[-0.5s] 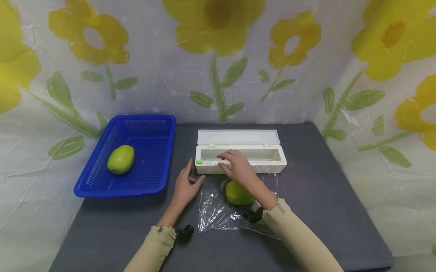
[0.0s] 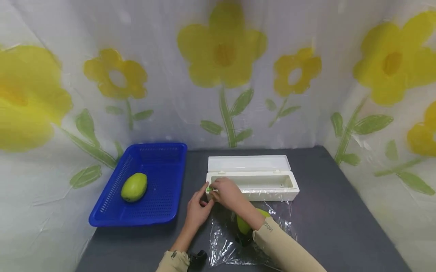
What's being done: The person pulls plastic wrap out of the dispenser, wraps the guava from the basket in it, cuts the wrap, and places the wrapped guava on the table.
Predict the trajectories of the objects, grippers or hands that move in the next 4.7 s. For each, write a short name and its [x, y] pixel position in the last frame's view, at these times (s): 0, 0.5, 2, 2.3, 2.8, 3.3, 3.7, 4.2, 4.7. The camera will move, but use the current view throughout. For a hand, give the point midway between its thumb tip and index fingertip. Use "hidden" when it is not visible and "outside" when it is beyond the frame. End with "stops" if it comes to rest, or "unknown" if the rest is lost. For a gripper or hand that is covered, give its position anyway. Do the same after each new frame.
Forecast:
green slide cutter: [210, 189] [212, 189] [233, 190] [235, 191] [236, 190] [248, 189] [258, 189] [269, 188] [285, 187]
right hand: [206, 189] [208, 189] [229, 191] stops

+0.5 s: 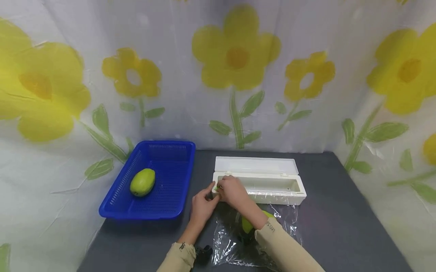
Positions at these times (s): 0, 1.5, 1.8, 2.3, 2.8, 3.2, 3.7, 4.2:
green slide cutter: [218, 188] [239, 191] [240, 191] [242, 190] [254, 191] [264, 191] [275, 191] [292, 191]
right hand: [214, 188] [234, 191] stops

